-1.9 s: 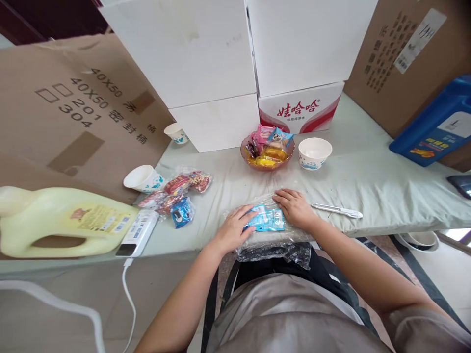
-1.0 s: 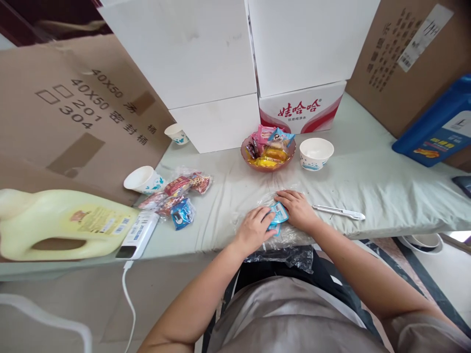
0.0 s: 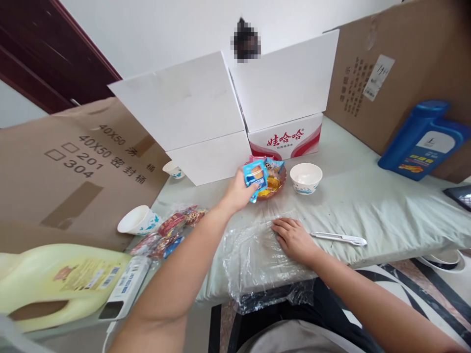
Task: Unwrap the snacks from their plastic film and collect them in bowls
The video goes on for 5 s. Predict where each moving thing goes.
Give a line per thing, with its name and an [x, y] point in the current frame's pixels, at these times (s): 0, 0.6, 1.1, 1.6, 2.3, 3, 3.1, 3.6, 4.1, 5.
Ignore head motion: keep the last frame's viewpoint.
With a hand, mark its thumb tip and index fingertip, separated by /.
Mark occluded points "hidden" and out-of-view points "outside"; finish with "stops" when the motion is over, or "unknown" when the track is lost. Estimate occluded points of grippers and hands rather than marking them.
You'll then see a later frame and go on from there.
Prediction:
light blue snack packet: [255, 176] [277, 171] [280, 174] stops
clear plastic film: [263, 263] [263, 263] [266, 262] [269, 261] [265, 257] [262, 243] [261, 243] [268, 239] [256, 246] [270, 251]
left hand: [257, 184]/[251, 171] [275, 176]/[276, 171] [236, 240]/[235, 229] [221, 261]/[225, 255] [223, 298]/[231, 292] [226, 243]/[226, 242] [223, 241]/[221, 239] [261, 260]/[262, 240] [232, 276]/[228, 254] [232, 255]/[231, 248]
right hand: [278, 236]/[270, 228] [278, 236]/[270, 228] [278, 235]/[273, 223] [294, 232]/[290, 223] [311, 285]/[302, 281] [294, 225]/[295, 214] [293, 223]/[295, 214] [292, 222]/[290, 213] [290, 269]/[284, 239] [305, 235]/[304, 229]

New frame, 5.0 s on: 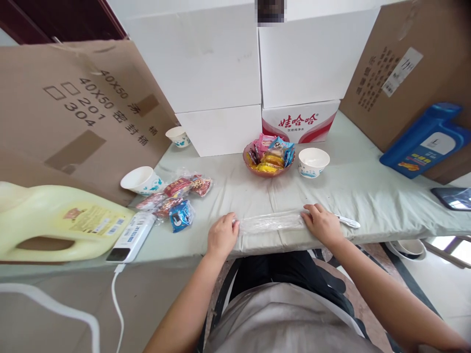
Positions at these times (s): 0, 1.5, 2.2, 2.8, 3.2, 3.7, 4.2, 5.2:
clear plastic film: [271, 222] [260, 223] [259, 219] [262, 215] [264, 224] [264, 232] [262, 222] [290, 182]
left hand: [235, 221]/[234, 215] [259, 239]/[267, 234] [251, 225]/[254, 224] [251, 215]/[257, 213] [256, 217]/[263, 210] [259, 222]/[265, 213] [254, 220]/[262, 207] [252, 217]/[256, 216]
right hand: [305, 211]/[304, 207] [290, 232]/[278, 233] [255, 204]/[250, 199] [262, 204]/[259, 194] [277, 259]/[267, 240] [272, 244]/[264, 246] [267, 215]/[267, 216] [297, 183]/[290, 182]

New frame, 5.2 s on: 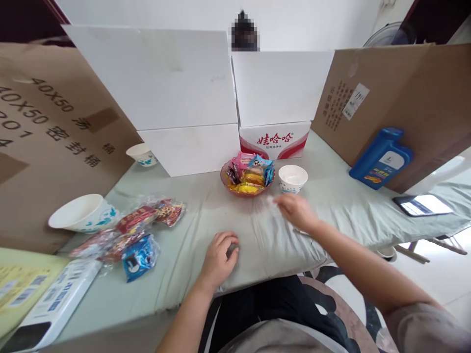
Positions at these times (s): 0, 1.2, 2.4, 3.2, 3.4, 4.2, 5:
dark blue snack packet: [139, 258] [146, 248] [256, 236] [253, 236] [252, 241] [252, 244] [258, 237]
clear plastic film: [142, 259] [149, 249] [258, 237] [256, 235] [255, 239] [249, 244] [247, 268]
left hand: [233, 247]/[238, 245] [156, 252]/[140, 242] [245, 239]/[251, 230] [209, 239]/[209, 236] [222, 256]/[224, 250] [252, 285]/[259, 279] [255, 250]/[261, 232]
right hand: [279, 204]/[272, 203] [311, 234]/[309, 229] [296, 231]/[290, 225] [301, 227]/[299, 219] [290, 239]/[284, 232] [269, 246]/[262, 236] [270, 228]/[262, 224]

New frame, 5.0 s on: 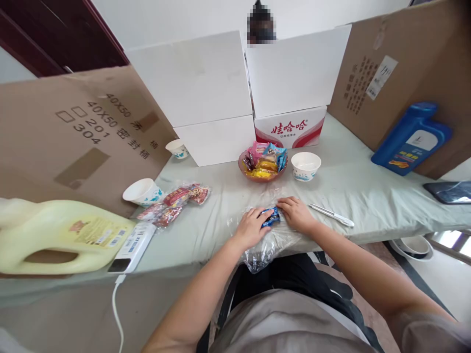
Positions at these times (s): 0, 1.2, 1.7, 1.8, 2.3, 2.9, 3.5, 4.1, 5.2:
dark blue snack packet: [271, 217] [259, 158] stops
clear plastic film: [261, 240] [257, 229] [268, 221] [268, 220] [268, 232] [260, 225] [254, 220] [264, 219] [266, 225]
left hand: [267, 226]/[273, 211] [246, 206]/[245, 197] [250, 268]/[256, 259] [245, 261]/[252, 262] [230, 246]/[229, 245] [230, 224]/[229, 218] [221, 211]/[219, 204] [260, 228]/[259, 214] [229, 243]/[233, 244]
right hand: [282, 209]/[274, 205] [281, 210]/[277, 199] [302, 204]/[299, 200] [305, 210]/[302, 203] [316, 248]/[309, 246] [290, 210]/[288, 212] [282, 207]/[279, 202] [293, 199]/[293, 192] [305, 230]/[301, 231]

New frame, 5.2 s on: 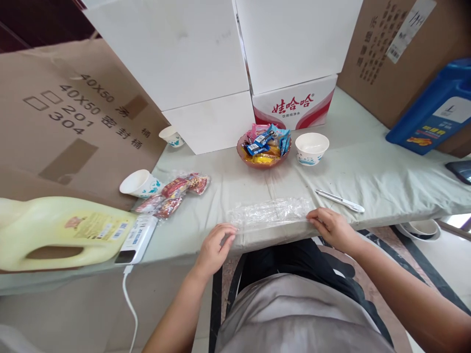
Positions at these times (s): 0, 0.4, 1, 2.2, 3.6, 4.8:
left hand: [232, 234]/[235, 234] [236, 209]/[235, 205] [271, 227]/[266, 205] [277, 231]/[281, 222] [272, 214]/[261, 198] [255, 224]/[259, 217]
right hand: [312, 218]/[307, 220] [303, 198]/[304, 196] [283, 235]/[281, 206] [270, 195]/[268, 197] [273, 189]/[271, 190] [264, 207]/[264, 209]

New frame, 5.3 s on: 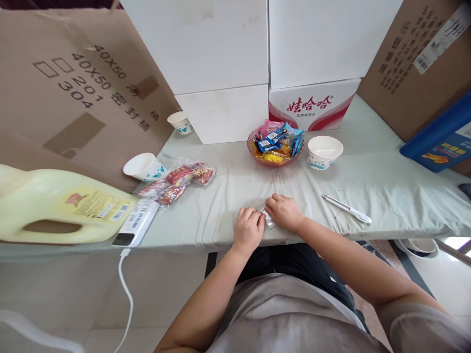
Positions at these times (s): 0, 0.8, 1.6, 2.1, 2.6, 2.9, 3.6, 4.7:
clear plastic film: [267, 218] [319, 141] [320, 148] [324, 155] stops
film-wrapped red snack packet: [204, 174] [204, 174] [204, 174] [204, 174] [202, 170] [236, 169] [270, 197] [281, 209]
left hand: [263, 216]/[264, 217] [262, 217]/[264, 218] [264, 217]/[265, 217] [264, 219]/[266, 220] [210, 176]/[209, 169] [230, 173]/[228, 163] [269, 204]/[265, 191] [271, 212]/[272, 209]
right hand: [268, 205]/[270, 206] [318, 149]/[313, 147] [310, 147]/[312, 142] [291, 191]/[287, 190] [279, 205]/[277, 207] [279, 205]/[276, 206] [340, 204]/[339, 199] [292, 201]/[291, 192]

